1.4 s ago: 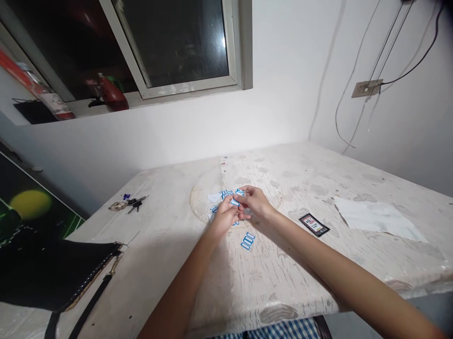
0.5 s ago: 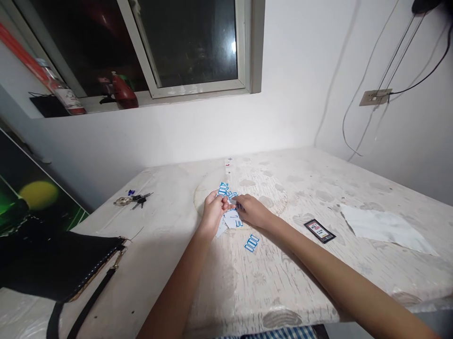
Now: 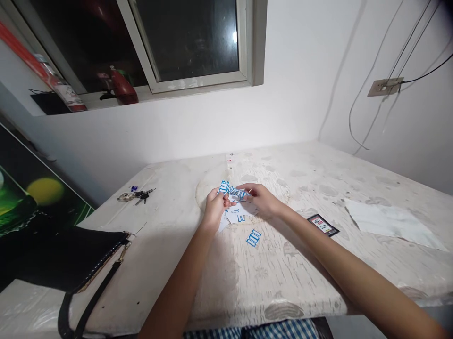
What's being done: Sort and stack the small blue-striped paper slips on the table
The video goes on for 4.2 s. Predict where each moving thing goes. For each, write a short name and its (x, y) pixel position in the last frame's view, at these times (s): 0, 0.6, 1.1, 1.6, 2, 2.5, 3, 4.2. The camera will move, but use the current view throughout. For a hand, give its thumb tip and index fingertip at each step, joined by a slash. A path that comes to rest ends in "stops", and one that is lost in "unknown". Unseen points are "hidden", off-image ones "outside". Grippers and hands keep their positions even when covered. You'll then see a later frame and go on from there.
stack of blue-striped paper slips: (224, 187) (238, 195) (236, 192) (242, 195) (240, 195) (241, 194) (243, 196) (232, 195)
blue-striped paper slip: (240, 195) (246, 187) (242, 190) hidden hidden hidden hidden hidden
left hand: (227, 194)/(225, 194) (243, 197)/(241, 194) (241, 198)/(241, 196) (248, 203)/(246, 199) (246, 205)/(243, 198) (246, 200)/(242, 196) (246, 203)/(243, 202) (233, 198)/(228, 201)
right hand: (245, 198)/(236, 192) (248, 187)/(249, 187) (244, 190)/(246, 189) (248, 186)/(249, 186) (247, 190)/(244, 191) (250, 187)/(246, 188) (249, 187)/(243, 183) unknown

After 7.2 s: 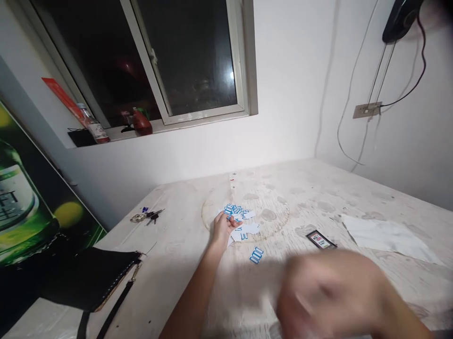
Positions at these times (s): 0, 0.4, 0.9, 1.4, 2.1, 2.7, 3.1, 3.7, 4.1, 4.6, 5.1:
stack of blue-striped paper slips: (229, 210) (226, 208) (231, 209) (239, 214) (241, 216) (241, 214) (243, 216) (238, 216) (237, 216) (235, 218) (239, 212)
left hand: (231, 215)/(228, 218) (228, 213)/(225, 216) (233, 215)/(231, 216) (241, 216)/(238, 218) (241, 212)/(242, 216) (242, 212)/(239, 217) (242, 214)/(242, 219) (238, 214)/(239, 217) stops

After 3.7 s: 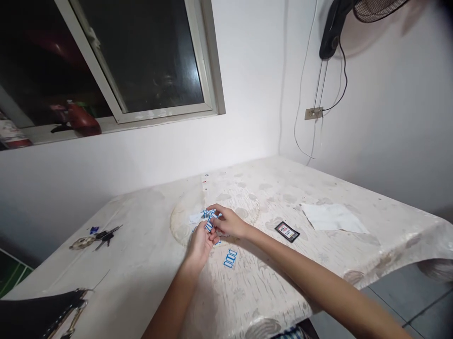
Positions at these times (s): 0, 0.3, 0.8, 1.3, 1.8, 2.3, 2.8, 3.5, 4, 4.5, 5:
stack of blue-striped paper slips: (210, 224) (209, 224) (207, 227) (210, 219) (193, 219) (192, 220) (205, 225) (213, 225) (217, 227) (216, 223) (215, 223)
blue-striped paper slip: hidden hidden hidden hidden (219, 220) (221, 230) (219, 215) (213, 221) hidden hidden hidden
right hand: (211, 220)/(205, 212) (213, 221)/(204, 215) (211, 226)/(203, 222) (217, 221)/(206, 215) (224, 227)/(218, 218) (228, 229)/(220, 234) (227, 210)/(215, 208) (222, 226)/(206, 219) (224, 226)/(213, 225) (220, 220)/(210, 217) (219, 219)/(209, 218)

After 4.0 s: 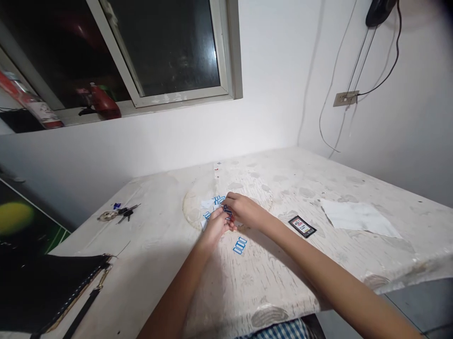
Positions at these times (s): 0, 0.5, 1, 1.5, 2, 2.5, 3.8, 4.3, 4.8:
stack of blue-striped paper slips: (227, 212) (226, 208) (226, 208) (226, 207) (225, 210) (223, 211) (201, 199) (205, 201) (215, 204)
blue-striped paper slip: hidden hidden hidden hidden hidden hidden (229, 206) (226, 203) (226, 196)
left hand: (232, 214)/(230, 212) (231, 215)/(230, 211) (231, 214)/(228, 210) (224, 202)/(226, 206) (225, 205)/(227, 208) (222, 205)/(227, 213) (203, 200)/(207, 198) (206, 201)/(212, 199) (215, 204)/(221, 206)
right hand: (234, 212)/(224, 210) (231, 205)/(221, 202) (230, 205)/(220, 203) (232, 203)/(222, 203) (233, 207)/(221, 208) (228, 206)/(219, 206) (233, 211)/(230, 205) (229, 207)/(226, 202) (231, 193)/(228, 194)

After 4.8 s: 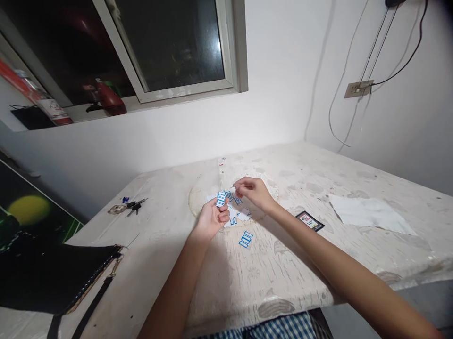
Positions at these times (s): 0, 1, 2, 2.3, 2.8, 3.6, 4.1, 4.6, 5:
stack of blue-striped paper slips: (221, 199) (231, 203) (232, 196) (231, 200) (232, 202) (215, 197) (217, 198) stops
left hand: (220, 199)/(227, 200) (231, 199)/(233, 204) (228, 197)/(242, 204) (226, 196)/(238, 209) (231, 199)/(241, 208) (216, 196)/(220, 200) (217, 197)/(223, 201) stops
right hand: (237, 187)/(234, 188) (234, 201)/(227, 193) (233, 194)/(230, 191) (233, 196)/(228, 195) (236, 201)/(226, 194) (240, 205)/(235, 196) (242, 204)/(235, 196) (244, 206)/(233, 194) (245, 209)/(237, 195)

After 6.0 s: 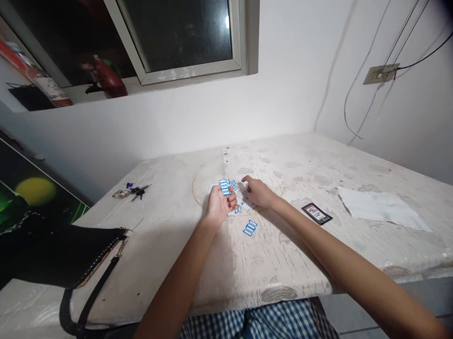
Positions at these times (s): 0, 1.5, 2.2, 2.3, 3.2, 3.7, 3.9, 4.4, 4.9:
stack of blue-striped paper slips: (225, 187) (223, 184) (234, 193) (234, 193) (221, 189) (220, 188) (222, 189) (232, 191) (239, 197)
blue-striped paper slip: hidden hidden hidden hidden (246, 204) (244, 194) (244, 191) (242, 185) (242, 185)
left hand: (223, 186)/(230, 190) (224, 184)/(229, 189) (233, 190)/(240, 195) (233, 190)/(239, 195) (220, 188)/(223, 190) (220, 188)/(224, 190) (220, 187)/(226, 190) (230, 186)/(237, 196) (236, 188)/(246, 202)
right hand: (248, 195)/(242, 183) (250, 189)/(243, 177) (233, 184)/(233, 182) (232, 185)/(233, 182) (252, 211)/(247, 206) (251, 191)/(249, 198) (248, 186)/(241, 188) (243, 183)/(239, 179) (243, 189)/(238, 185)

